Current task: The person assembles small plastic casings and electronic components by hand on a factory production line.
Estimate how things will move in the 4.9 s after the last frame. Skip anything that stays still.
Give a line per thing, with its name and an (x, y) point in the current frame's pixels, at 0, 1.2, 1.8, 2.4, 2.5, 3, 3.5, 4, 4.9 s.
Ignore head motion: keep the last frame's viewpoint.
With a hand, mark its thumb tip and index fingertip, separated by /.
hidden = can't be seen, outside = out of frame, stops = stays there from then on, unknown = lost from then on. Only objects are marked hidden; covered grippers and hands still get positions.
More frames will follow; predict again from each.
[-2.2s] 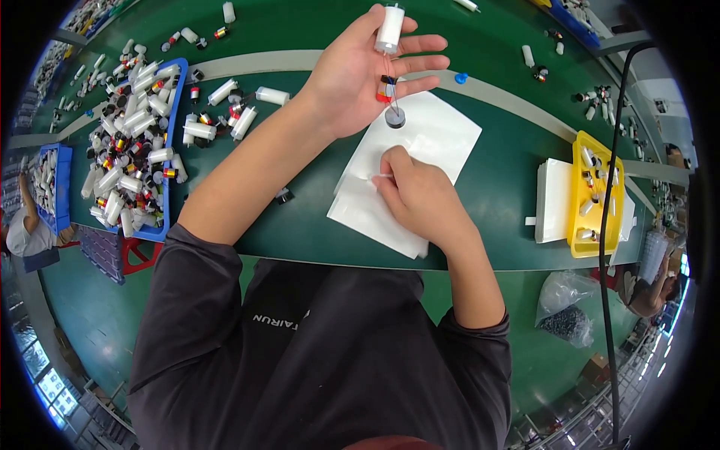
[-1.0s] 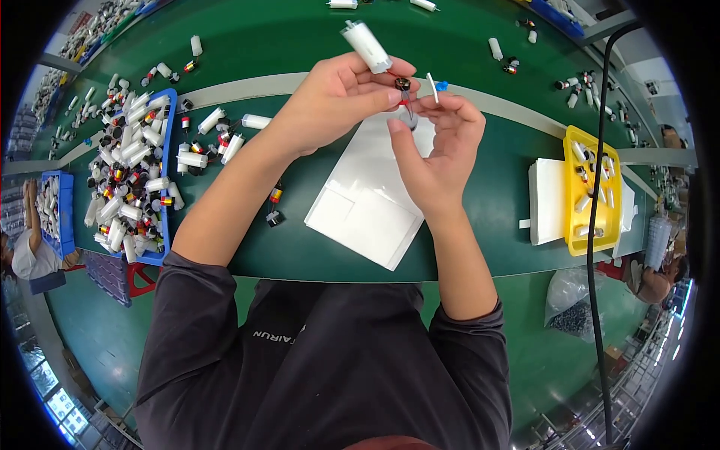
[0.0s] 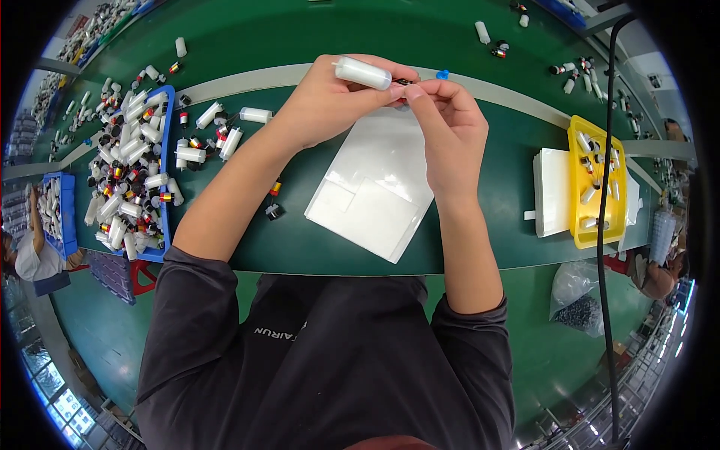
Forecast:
white cylinder with wired components: (362, 73) (146, 64) stops
white cylinder with wired components: hidden outside (327, 16) (373, 23) (396, 20) (370, 32) (374, 37) (382, 59) (367, 68)
small white sticker: hidden hidden (362, 200) (439, 55) (448, 54) (455, 67) (434, 84) (415, 94) (406, 90)
left hand: (400, 92)/(409, 77) (303, 3)/outside (324, 2)/(356, 16) (370, 40)/(417, 36) (380, 50)/(421, 44) (396, 68)/(412, 48) (396, 71)/(414, 59) (407, 90)/(420, 72) (402, 86)/(429, 69)
right hand: (412, 92)/(419, 86) (370, 201)/(377, 188) (368, 204)/(379, 190) (393, 97)/(438, 64) (409, 92)/(448, 64) (435, 88)/(457, 73) (446, 91)/(442, 86) (430, 92)/(427, 91) (418, 87)/(403, 75)

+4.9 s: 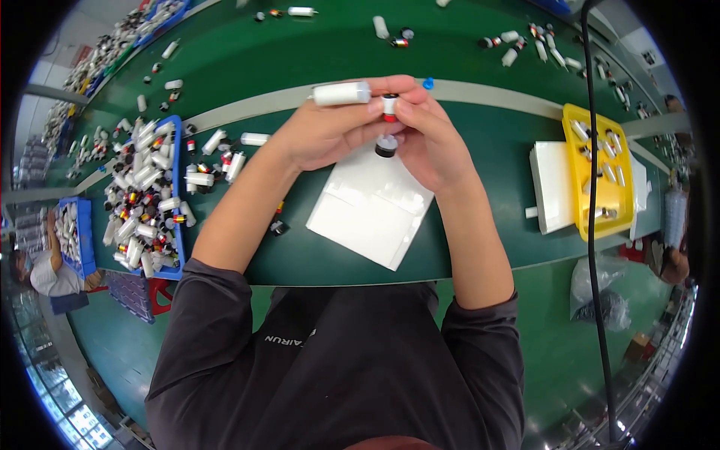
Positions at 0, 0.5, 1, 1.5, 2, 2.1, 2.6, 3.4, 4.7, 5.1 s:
white cylinder with wired components: (340, 93) (297, 82) (253, 74) (211, 69) stops
white cylinder with wired components: (380, 27) (380, 27) (377, 34) (356, 51) (377, 54) (368, 58) (367, 63) (363, 82) (254, 54) (254, 54)
white cylinder with wired components: (509, 57) (509, 57) (509, 57) (509, 57) (509, 57) (509, 57) (509, 57) (509, 57) (446, 41) (365, 38)
small white sticker: hidden hidden hidden (420, 89) (429, 75) (425, 74) (410, 104) (406, 107) hidden hidden
small white sticker: hidden hidden hidden hidden hidden hidden hidden hidden (382, 214) (435, 77)
left hand: (384, 103)/(410, 83) (278, 48)/(274, 31) (378, 17)/(370, 23) (348, 49)/(392, 59) (400, 105)/(415, 86) (396, 99)/(409, 82) (390, 95)/(410, 82) (397, 110)/(409, 92) (446, 51)/(427, 37) (349, 28)/(381, 39)
right hand: (399, 103)/(386, 92) (379, 217)/(379, 193) (376, 217)/(382, 207) (384, 131)/(424, 101) (399, 115)/(436, 85) (398, 115)/(435, 83) (428, 105)/(424, 98) (411, 108)/(419, 102) (389, 229)/(402, 209) (404, 130)/(445, 95)

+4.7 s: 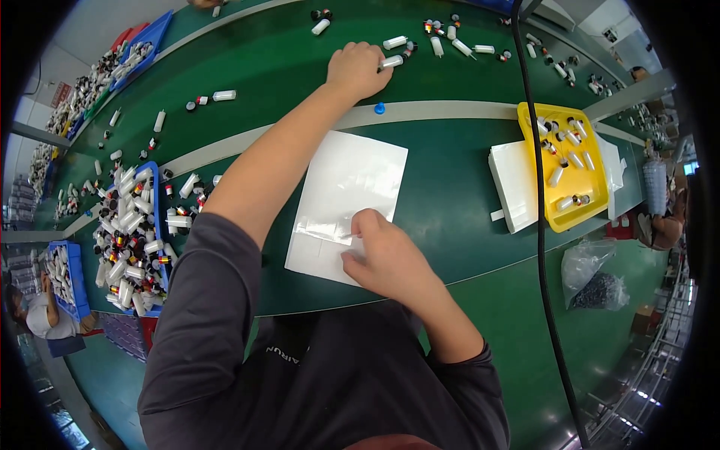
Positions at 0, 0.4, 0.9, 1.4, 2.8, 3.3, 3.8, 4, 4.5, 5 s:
white cylinder with wired components: (391, 62) (302, 79) (307, 94) (288, 96) (303, 150) (304, 149) (314, 122) (228, 102) (204, 114) (204, 114)
white cylinder with wired components: (394, 43) (394, 43) (394, 43) (394, 43) (394, 43) (394, 43) (394, 43) (394, 43) (312, 43) (233, 104)
small white sticker: (347, 237) (375, 103) (368, 109) (367, 119) (340, 143) (345, 140) hidden hidden hidden hidden
left hand: (396, 71)/(377, 59) (295, 67)/(325, 73) (344, 132)/(352, 107) (331, 128)/(346, 99) (341, 147)/(354, 124) (341, 144)/(354, 121) (280, 111)/(285, 84) (223, 99)/(222, 74) (323, 52)/(311, 51) (281, 85)/(316, 80)
right hand: (355, 251)/(364, 230) (352, 158)/(387, 118) (341, 146)/(373, 119) (368, 134)/(377, 122) (351, 138)/(352, 133) (350, 138)/(357, 129) (366, 186)/(365, 163) (356, 244)/(358, 221) (355, 245)/(360, 229) (344, 177)/(373, 140)

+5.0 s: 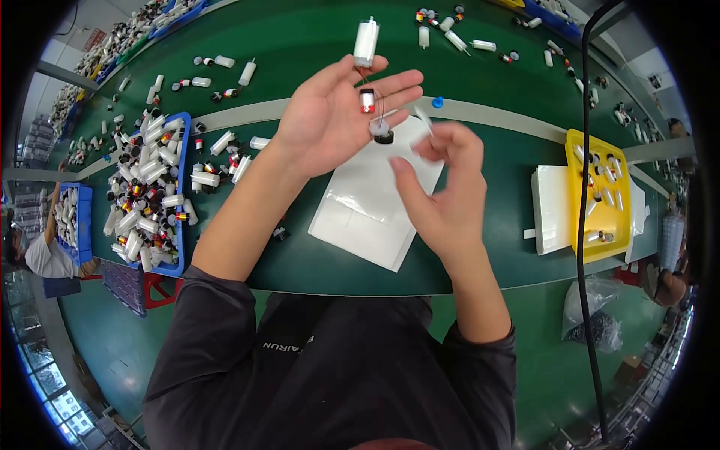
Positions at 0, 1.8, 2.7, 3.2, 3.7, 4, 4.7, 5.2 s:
white cylinder with wired components: (366, 43) (379, 125) (376, 151) (295, 62) (230, 71) stops
white cylinder with wired components: (423, 37) (423, 37) (423, 37) (423, 37) (355, 19) (340, 6) (378, 57) (359, 59)
small white sticker: (423, 117) (405, 135) (415, 149) hidden hidden hidden hidden hidden
small white sticker: hidden hidden hidden hidden (400, 220) (411, 157) (433, 81) (431, 87)
left hand: (347, 55)/(385, 59) (391, 136)/(421, 108) (407, 145)/(430, 105) (266, 56)/(273, 33) (357, 31)/(346, 23) (316, 13)/(337, 23) (397, 109)/(416, 77) (392, 99)/(399, 67)
right hand: (398, 163)/(435, 132) (417, 134)/(415, 128) (423, 128)/(416, 114) (399, 236)/(407, 217) (401, 233)/(413, 219) (416, 169)/(429, 155) (426, 116)/(437, 93) (394, 129)/(437, 98)

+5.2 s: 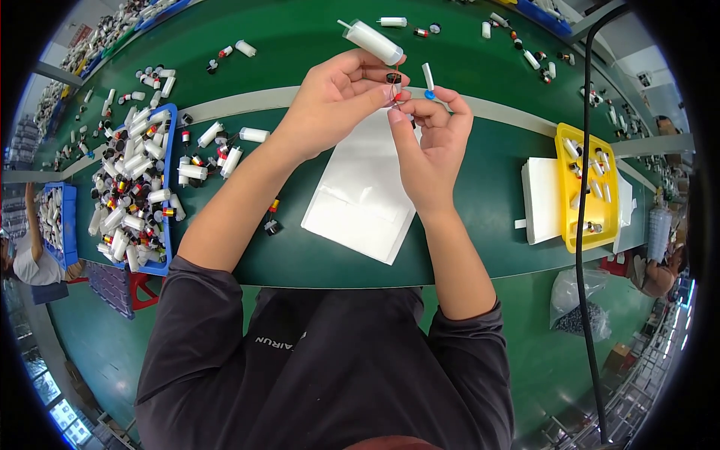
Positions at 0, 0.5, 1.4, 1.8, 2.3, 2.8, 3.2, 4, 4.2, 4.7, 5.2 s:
white cylinder with wired components: (374, 42) (361, 60) (384, 76) (363, 79) (186, 45) stops
white cylinder with wired components: (393, 21) (393, 21) (393, 21) (393, 21) (393, 21) (333, 9) (373, 62) (383, 54) (390, 57) (407, 65) (404, 62)
small white sticker: (428, 77) (416, 102) (403, 103) hidden hidden hidden hidden hidden hidden hidden hidden
small white sticker: hidden hidden hidden hidden hidden (424, 142) (415, 81) (403, 105) (396, 107) (396, 110) (381, 83)
left hand: (389, 88)/(395, 56) (389, 91)/(400, 69) (394, 102)/(408, 88) (334, 64)/(341, 52) (341, 26)/(333, 8) (315, 5)/(340, 12) (364, 64)/(397, 69) (382, 102)/(401, 71) (385, 105)/(406, 74) (391, 110)/(404, 83) (362, 87)/(369, 51)
right hand: (389, 118)/(433, 88) (427, 108)/(428, 101) (413, 105)/(421, 98) (416, 169)/(421, 151) (406, 225)/(411, 216) (405, 175)/(431, 154) (374, 124)/(416, 92) (416, 110)/(417, 105) (411, 108)/(409, 105) (404, 110)/(409, 106) (416, 135)/(418, 120)

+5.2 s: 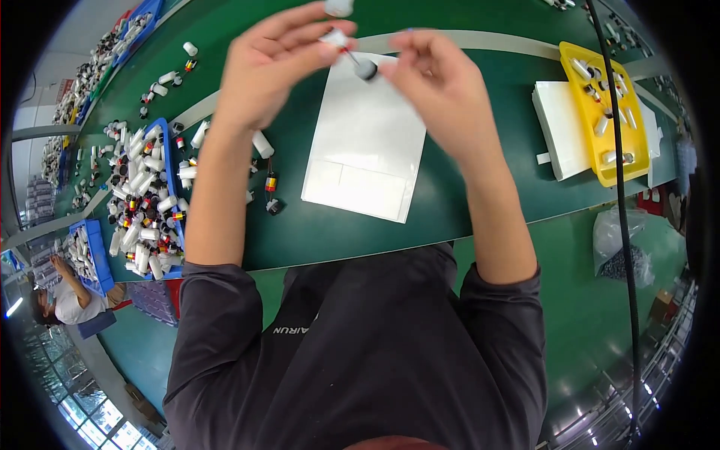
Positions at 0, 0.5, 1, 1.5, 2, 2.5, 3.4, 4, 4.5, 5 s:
white cylinder with wired components: (339, 9) (249, 36) (205, 58) stops
white cylinder with wired components: outside outside outside outside hidden (184, 40) (201, 49) (207, 88) (218, 90) (224, 86)
small white sticker: hidden hidden hidden hidden (333, 129) (355, 31) (333, 71) (339, 72) stops
left hand: (313, 49)/(313, 13) (260, 33)/(252, 17) outside outside (252, 6)/(292, 4) (325, 59)/(347, 35) (331, 69)/(341, 41) (329, 74)/(346, 48) (333, 80)/(350, 53) (339, 77)/(349, 55)
right hand: (385, 81)/(386, 65) (327, 189)/(329, 173) (320, 187)/(321, 172) (321, 190)/(323, 176) (330, 158)/(344, 117) (342, 84)/(360, 40) (347, 71)/(347, 64) (352, 68)/(352, 61) stops

